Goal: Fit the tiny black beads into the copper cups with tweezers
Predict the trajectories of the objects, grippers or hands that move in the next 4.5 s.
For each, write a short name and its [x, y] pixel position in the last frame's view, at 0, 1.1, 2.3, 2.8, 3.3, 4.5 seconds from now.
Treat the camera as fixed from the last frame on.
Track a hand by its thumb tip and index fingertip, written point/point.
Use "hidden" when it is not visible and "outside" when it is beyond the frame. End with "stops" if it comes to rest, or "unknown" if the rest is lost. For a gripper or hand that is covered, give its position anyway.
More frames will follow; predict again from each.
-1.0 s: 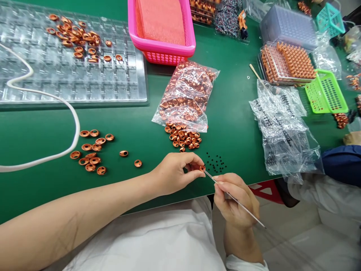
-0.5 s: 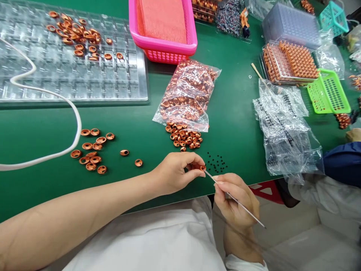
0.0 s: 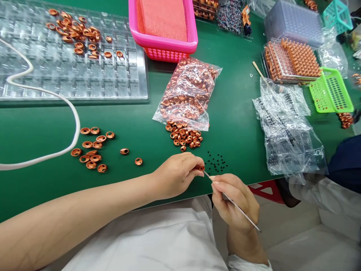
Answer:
metal tweezers: [232, 201] [255, 199] [258, 191] [238, 198] [240, 199] [256, 193]
copper cup: [201, 169] [207, 175] [205, 167] [204, 164] [204, 164] [205, 167]
left hand: [203, 168]/[202, 171] [213, 182]/[206, 173] [208, 168]/[209, 166] [209, 166]/[207, 162] [209, 166]/[207, 162] [209, 169]/[209, 165]
right hand: [215, 187]/[214, 186] [251, 197]/[237, 191] [239, 179]/[241, 175] [224, 191]/[231, 189] [224, 188]/[230, 189] [241, 187]/[245, 184]

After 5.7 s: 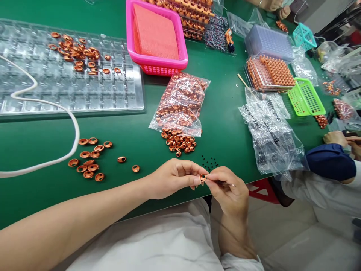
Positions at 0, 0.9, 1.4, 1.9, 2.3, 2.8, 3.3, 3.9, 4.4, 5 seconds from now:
metal tweezers: [227, 183] [218, 177] [223, 174] [221, 172] [222, 176] [247, 182] [249, 185] [248, 187] [250, 190] [244, 192]
left hand: [206, 183]/[209, 177] [206, 180]/[204, 177] [205, 177]/[204, 173] [205, 178]/[204, 172] [201, 176]/[204, 172] [201, 178]/[203, 172] [201, 179]/[203, 175] [199, 176]/[202, 171] [202, 180]/[204, 176] [203, 183]/[205, 178]
right hand: [207, 181]/[207, 179] [204, 177]/[202, 179] [205, 176]/[206, 174] [204, 175]/[204, 174] [206, 177]/[206, 175] [239, 178]/[227, 176] [255, 185]/[234, 177] [239, 185]/[237, 181] [244, 187]/[240, 186] [236, 190]/[235, 186]

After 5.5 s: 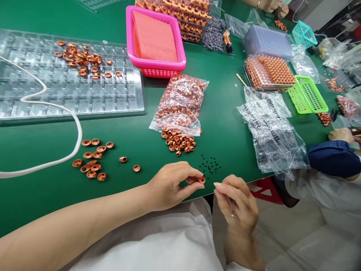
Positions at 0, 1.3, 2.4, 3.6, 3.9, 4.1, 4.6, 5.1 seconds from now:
metal tweezers: [230, 206] [215, 218] [215, 215] [206, 202] [213, 196] [228, 195] [246, 179] [240, 171]
copper cup: [202, 180] [203, 195] [204, 189] hidden hidden hidden hidden hidden
left hand: [204, 186]/[204, 181] [203, 196]/[207, 195] [205, 194]/[205, 192] [123, 162]/[128, 155] [173, 160]/[173, 157] [178, 157]/[176, 155] [178, 159]/[178, 157] [181, 163]/[180, 162]
right hand: [216, 192]/[213, 188] [209, 208]/[198, 201] [212, 202]/[205, 196] [202, 191]/[198, 192] [206, 188]/[204, 185] [217, 189]/[216, 186] [249, 179]/[233, 171] [236, 168]/[232, 165]

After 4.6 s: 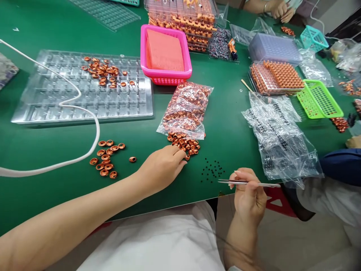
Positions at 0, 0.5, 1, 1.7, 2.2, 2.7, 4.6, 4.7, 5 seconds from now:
metal tweezers: [249, 184] [244, 175] [239, 172] [233, 170] [229, 169] [227, 168] [231, 187] stops
copper cup: [187, 158] [187, 161] [186, 165] [184, 171] [185, 171] [185, 170] [193, 173] stops
left hand: [183, 161]/[182, 160] [185, 165]/[185, 164] [180, 165]/[179, 171] [183, 173]/[184, 169] [183, 172]/[185, 168] [183, 173]/[184, 169] [193, 177]/[195, 173] stops
right hand: [253, 183]/[236, 175] [239, 172]/[235, 169] [229, 171]/[230, 165] [223, 168]/[223, 165] [219, 168]/[217, 165] [219, 168]/[215, 165] [212, 182]/[218, 182] stops

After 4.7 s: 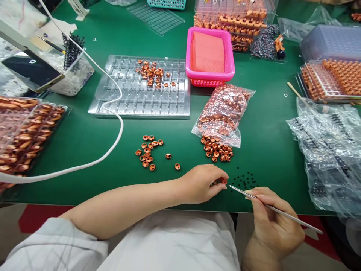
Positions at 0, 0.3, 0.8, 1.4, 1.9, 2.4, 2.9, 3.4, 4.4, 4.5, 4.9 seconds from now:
metal tweezers: [275, 210] [275, 210] [271, 210] [267, 210] [265, 213] [262, 215] [264, 216] [265, 216] [265, 216] [265, 216] [262, 220]
right hand: [251, 197]/[259, 199] [253, 197]/[258, 201] [249, 199]/[256, 201] [245, 198]/[249, 199] [243, 200]/[245, 200] [240, 203]/[243, 201] [242, 203]/[244, 200] [242, 204]/[246, 201] [243, 204]/[247, 201] [242, 203]/[247, 201] [244, 207]/[241, 203]

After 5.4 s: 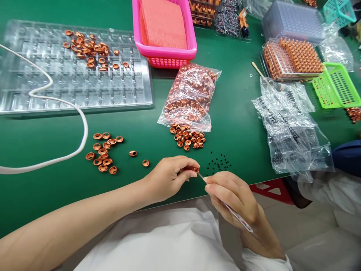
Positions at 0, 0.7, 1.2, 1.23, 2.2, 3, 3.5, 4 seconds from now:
metal tweezers: [225, 202] [252, 202] [218, 204] [217, 204] [215, 207] [233, 198] [227, 167] [230, 163]
copper cup: [195, 169] [200, 175] [200, 183] [200, 183] [199, 186] [200, 181] [194, 167] [193, 163]
left hand: [193, 171]/[199, 172] [199, 178]/[203, 176] [200, 187]/[205, 185] [200, 186]/[205, 185] [197, 189]/[203, 192] [201, 187]/[203, 181] [196, 169]/[196, 170] [193, 166]/[195, 166]
right hand: [214, 195]/[205, 191] [236, 191]/[225, 186] [209, 191]/[200, 188] [208, 192]/[200, 188] [205, 195]/[200, 200] [213, 185]/[212, 185] [219, 164]/[217, 165] [225, 158]/[220, 159]

